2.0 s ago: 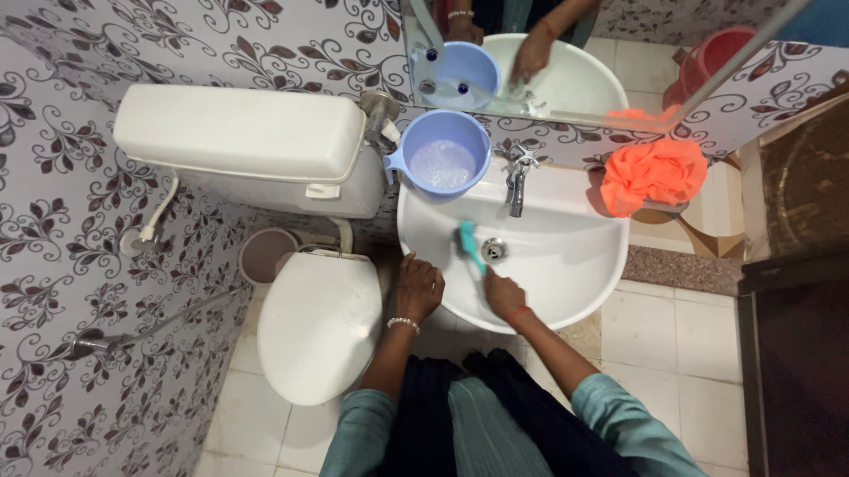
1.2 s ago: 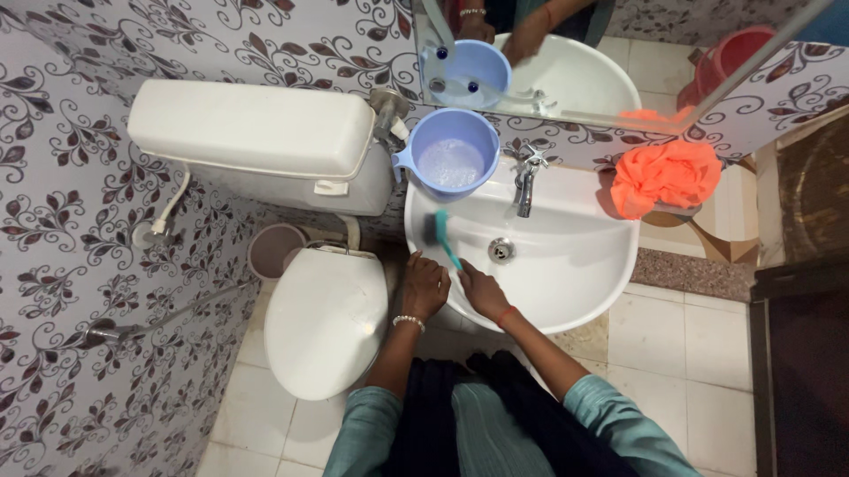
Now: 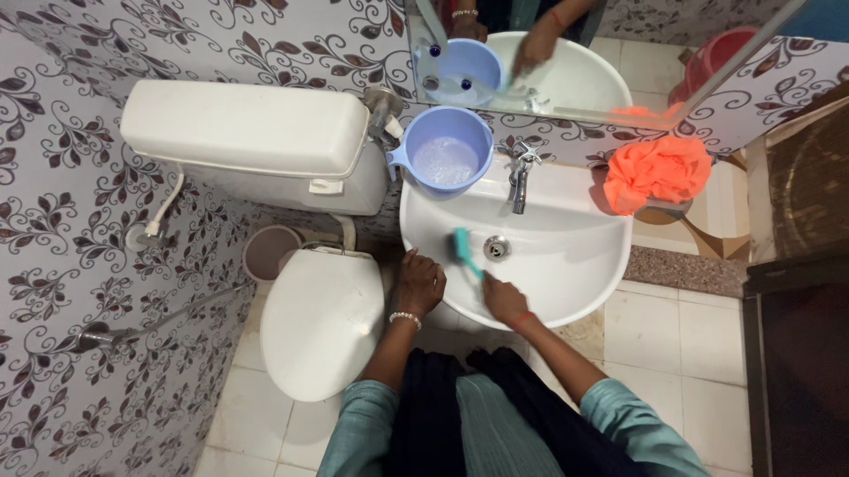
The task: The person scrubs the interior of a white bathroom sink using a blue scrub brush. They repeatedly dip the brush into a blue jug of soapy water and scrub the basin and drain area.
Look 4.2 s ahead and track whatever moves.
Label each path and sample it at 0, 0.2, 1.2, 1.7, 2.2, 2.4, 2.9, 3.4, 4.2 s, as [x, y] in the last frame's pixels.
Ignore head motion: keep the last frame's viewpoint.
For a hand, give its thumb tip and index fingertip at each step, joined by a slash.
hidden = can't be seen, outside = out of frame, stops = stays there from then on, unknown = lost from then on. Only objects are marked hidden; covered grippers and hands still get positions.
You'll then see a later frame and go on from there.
turquoise scrub brush: [468, 258] [433, 246] [492, 258] [446, 257] [444, 253] [453, 260] [441, 250] [503, 258] [492, 255]
right hand: [483, 282]/[483, 270] [454, 280]/[451, 265] [507, 284]/[508, 272] [467, 286]/[466, 272] [461, 283]/[462, 270] [470, 284]/[470, 272] [456, 282]/[456, 266] [516, 282]/[518, 274] [502, 279]/[503, 267]

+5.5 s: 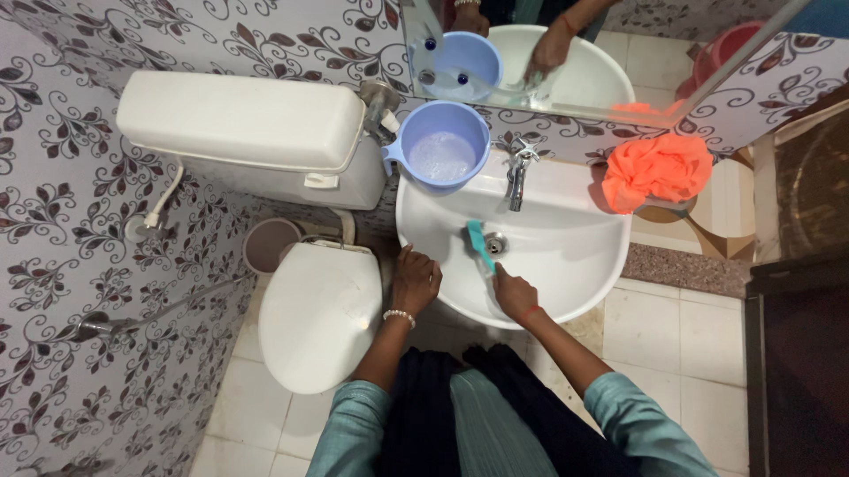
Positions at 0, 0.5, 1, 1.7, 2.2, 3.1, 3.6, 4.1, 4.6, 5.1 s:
turquoise scrub brush: [483, 253] [465, 259] [427, 230] [430, 244] [467, 261] [446, 267] [483, 268] [473, 285] [456, 279] [466, 192]
left hand: [436, 263]/[433, 271] [436, 264]/[431, 269] [436, 267]/[431, 275] [436, 266]/[432, 272] [436, 265]/[434, 270] [436, 265]/[433, 270] [439, 266]/[436, 272] [441, 254]/[430, 266] [439, 244]/[434, 255] [441, 244]/[436, 254]
right hand: [494, 280]/[497, 264] [479, 282]/[479, 267] [445, 264]/[444, 248] [452, 275]/[448, 262] [481, 284]/[482, 271] [469, 296]/[467, 282] [495, 292]/[496, 286] [489, 311]/[492, 304] [471, 304]/[477, 294] [489, 238]/[498, 211]

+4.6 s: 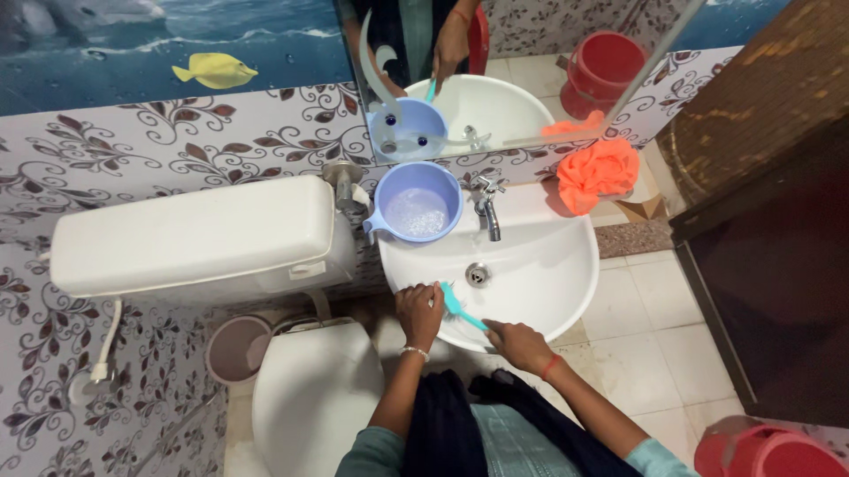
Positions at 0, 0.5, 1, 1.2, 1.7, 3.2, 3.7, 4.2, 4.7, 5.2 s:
turquoise scrub brush: [463, 313] [473, 232] [433, 211] [434, 205] [487, 199] [547, 287] [551, 293] [482, 292] [497, 295] [530, 308]
left hand: [438, 285]/[436, 297] [441, 285]/[438, 296] [440, 283]/[437, 298] [440, 283]/[436, 298] [440, 285]/[437, 295] [545, 316]/[533, 305] [543, 321]/[535, 309] [482, 317]/[473, 309] [493, 320]/[485, 311] [522, 336]/[516, 323]
right hand: [487, 331]/[485, 320] [511, 267]/[506, 240] [456, 217]/[462, 213] [460, 214]/[460, 208] [514, 235]/[515, 219] [580, 296]/[586, 276] [570, 280]/[585, 258] [578, 278]/[580, 258] stops

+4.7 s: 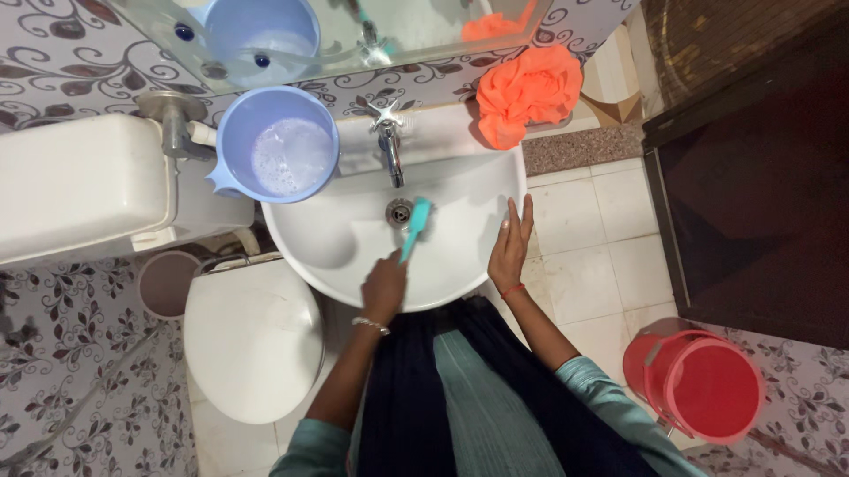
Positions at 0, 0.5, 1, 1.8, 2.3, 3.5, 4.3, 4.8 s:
turquoise scrub brush: [414, 233] [449, 251] [464, 256] [466, 246] [468, 242] [370, 251] [446, 261] [362, 242]
left hand: [406, 264]/[400, 250] [434, 283]/[432, 266] [441, 285]/[437, 273] [444, 273]/[440, 262] [452, 271]/[447, 258] [356, 278]/[357, 271] [432, 293]/[425, 281] [362, 275]/[360, 269]
right hand: [507, 221]/[509, 198] [500, 223]/[503, 203] [465, 280]/[465, 286] [468, 279]/[465, 287] [468, 281]/[465, 287] [466, 284]/[463, 288] [467, 293]/[461, 284] [477, 276]/[473, 267]

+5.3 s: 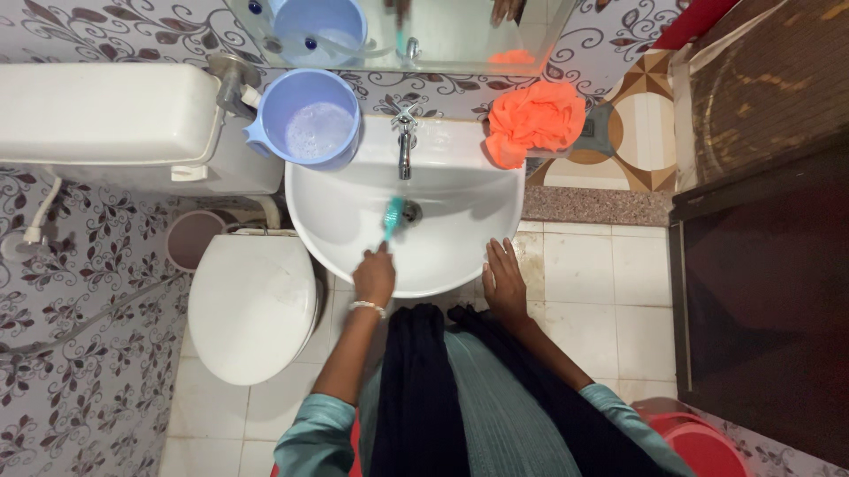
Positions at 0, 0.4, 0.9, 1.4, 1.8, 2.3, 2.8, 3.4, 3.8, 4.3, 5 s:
turquoise scrub brush: [390, 225] [447, 219] [358, 211] [456, 214] [387, 211] [430, 225] [479, 217] [479, 225] [367, 241] [402, 251] [375, 253]
left hand: [391, 255]/[386, 246] [441, 249]/[436, 235] [363, 247]/[354, 235] [448, 251]/[443, 235] [390, 247]/[381, 235] [430, 257]/[423, 244] [466, 251]/[461, 237] [467, 262]/[461, 246] [374, 274]/[366, 267] [397, 285]/[392, 275] [362, 275]/[358, 270]
right hand: [486, 265]/[489, 244] [484, 266]/[485, 244] [483, 265]/[485, 245] [484, 263]/[485, 243] [485, 264]/[485, 243] [482, 267]/[480, 255] [483, 265]/[482, 255] [485, 267]/[485, 257] [489, 267]/[485, 258] [488, 262]/[485, 257] [445, 277]/[447, 276]

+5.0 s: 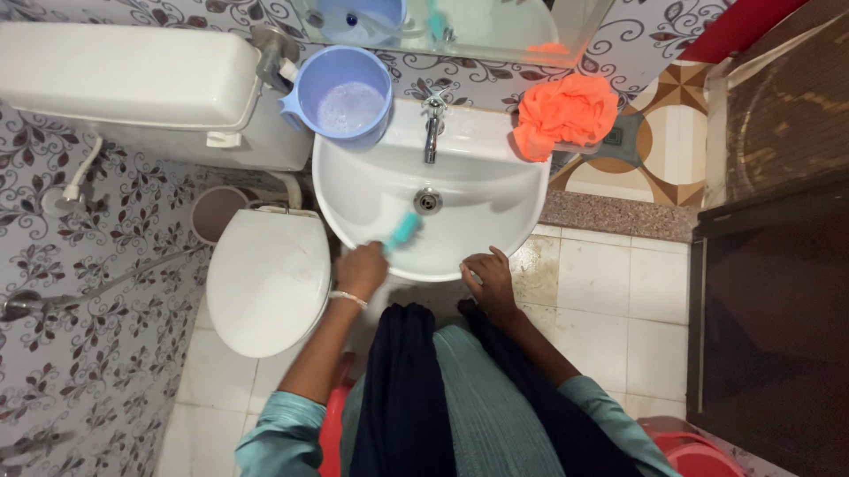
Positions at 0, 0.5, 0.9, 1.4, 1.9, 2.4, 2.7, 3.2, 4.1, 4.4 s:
turquoise scrub brush: [397, 238] [465, 244] [392, 212] [403, 214] [461, 219] [380, 196] [469, 209] [392, 204] [379, 205] [477, 231]
left hand: [382, 259]/[378, 254] [444, 271]/[444, 262] [378, 236]/[380, 233] [383, 235]/[386, 233] [446, 241]/[447, 229] [381, 235]/[377, 221] [458, 238]/[456, 225] [388, 236]/[386, 223] [376, 233]/[373, 225] [465, 261]/[460, 250]
right hand: [464, 268]/[466, 268] [462, 268]/[466, 266] [463, 265]/[467, 269] [461, 264]/[466, 271] [469, 268]/[476, 270] [472, 277]/[476, 268] [473, 275]/[478, 267] stops

